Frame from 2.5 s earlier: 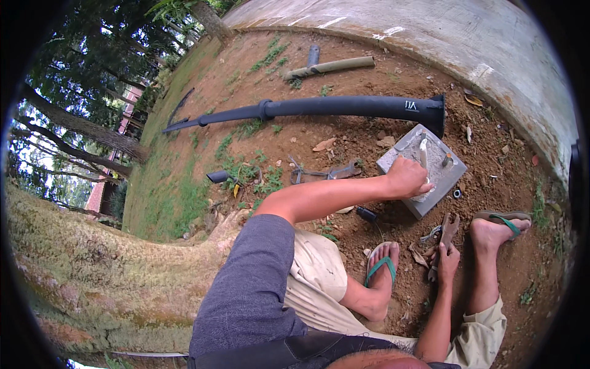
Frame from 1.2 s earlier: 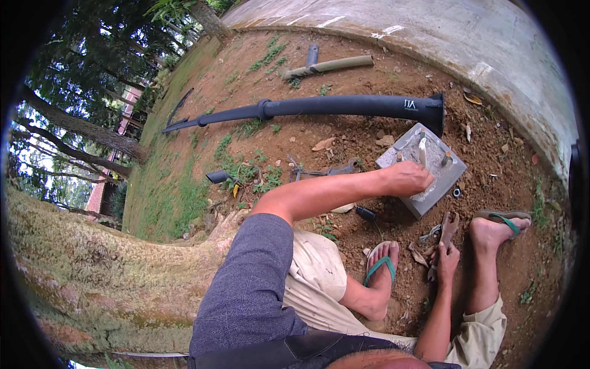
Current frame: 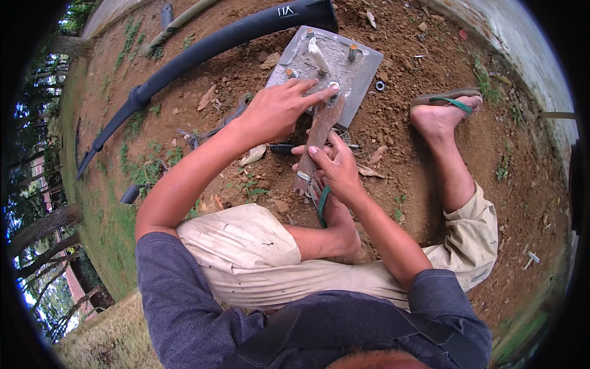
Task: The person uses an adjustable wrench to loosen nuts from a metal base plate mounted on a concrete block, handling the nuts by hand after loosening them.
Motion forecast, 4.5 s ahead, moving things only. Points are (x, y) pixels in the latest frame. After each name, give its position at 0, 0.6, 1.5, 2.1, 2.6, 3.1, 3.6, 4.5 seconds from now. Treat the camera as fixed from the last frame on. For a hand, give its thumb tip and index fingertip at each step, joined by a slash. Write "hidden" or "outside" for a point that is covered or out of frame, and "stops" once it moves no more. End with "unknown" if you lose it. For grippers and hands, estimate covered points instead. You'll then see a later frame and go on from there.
rusty flat wrench: (316, 143) (307, 130) (345, 144) (307, 137) (344, 132) (336, 146) (317, 135) (322, 137)
right hand: (311, 146)/(309, 133) (300, 131)/(302, 119) (343, 146)/(337, 138) (301, 134)/(301, 123) (334, 130)/(333, 132) (332, 139)/(326, 140) (315, 125)/(309, 123) (317, 130)/(314, 123)

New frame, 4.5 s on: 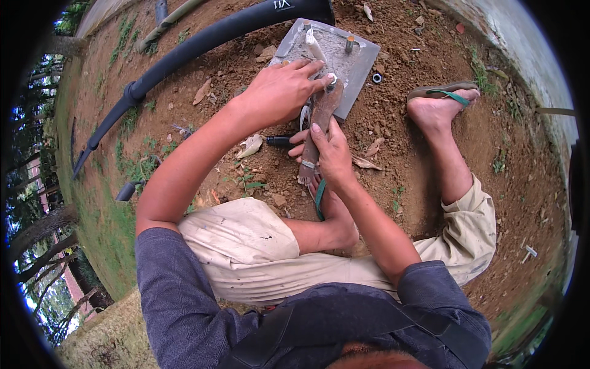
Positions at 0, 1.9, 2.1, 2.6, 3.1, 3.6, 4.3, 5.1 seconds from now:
rusty flat wrench: (319, 129) (307, 130) (318, 126) (357, 130) (307, 125) (293, 120) (311, 124) (318, 134)
right hand: (314, 122)/(310, 116) (308, 119)/(303, 112) (315, 112)/(310, 109) (357, 125)/(349, 126) (304, 118)/(303, 107) (285, 111)/(296, 94) (305, 119)/(305, 108) (316, 124)/(309, 118)

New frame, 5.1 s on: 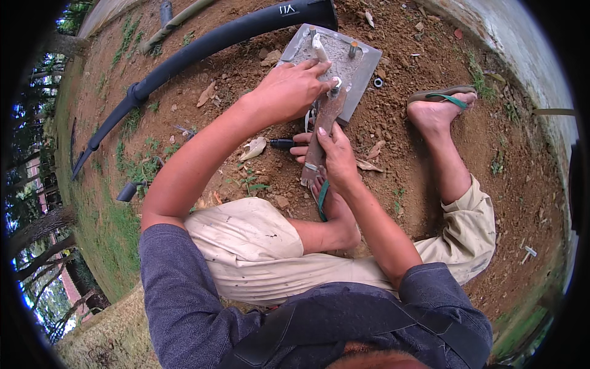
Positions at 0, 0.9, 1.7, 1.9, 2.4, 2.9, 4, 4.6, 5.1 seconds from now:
rusty flat wrench: (322, 136) (324, 134) (315, 128) (334, 130) (369, 120) (327, 129) (336, 130) (328, 129) (371, 107)
right hand: (320, 126)/(313, 120) (323, 127)/(316, 119) (316, 117)/(310, 113) (329, 122)/(322, 120) (367, 118)/(361, 124) (325, 115)/(317, 115) (334, 122)/(325, 125) (326, 119)/(317, 121) (370, 107)/(367, 115)

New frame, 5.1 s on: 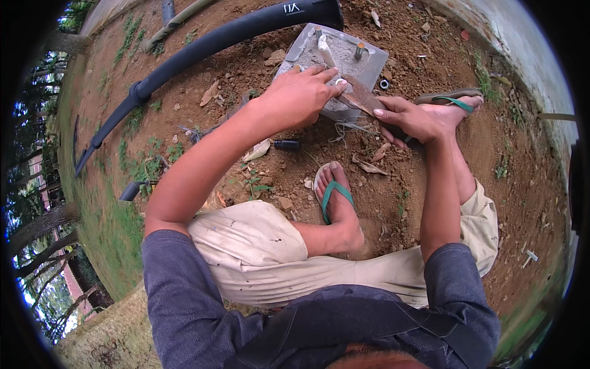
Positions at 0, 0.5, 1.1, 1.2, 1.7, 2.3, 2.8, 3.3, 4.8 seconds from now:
rusty flat wrench: (377, 110) (340, 131) (374, 112) (375, 109) (345, 130) (371, 119) (349, 135) (354, 127) (376, 109)
right hand: (375, 110)/(372, 118) (337, 123)/(327, 125) (373, 109)/(371, 117) (374, 108)/(373, 116) (342, 124)/(334, 128) (369, 114)/(364, 123) (348, 132)/(339, 137) (349, 121)/(343, 129) (375, 108)/(373, 116)

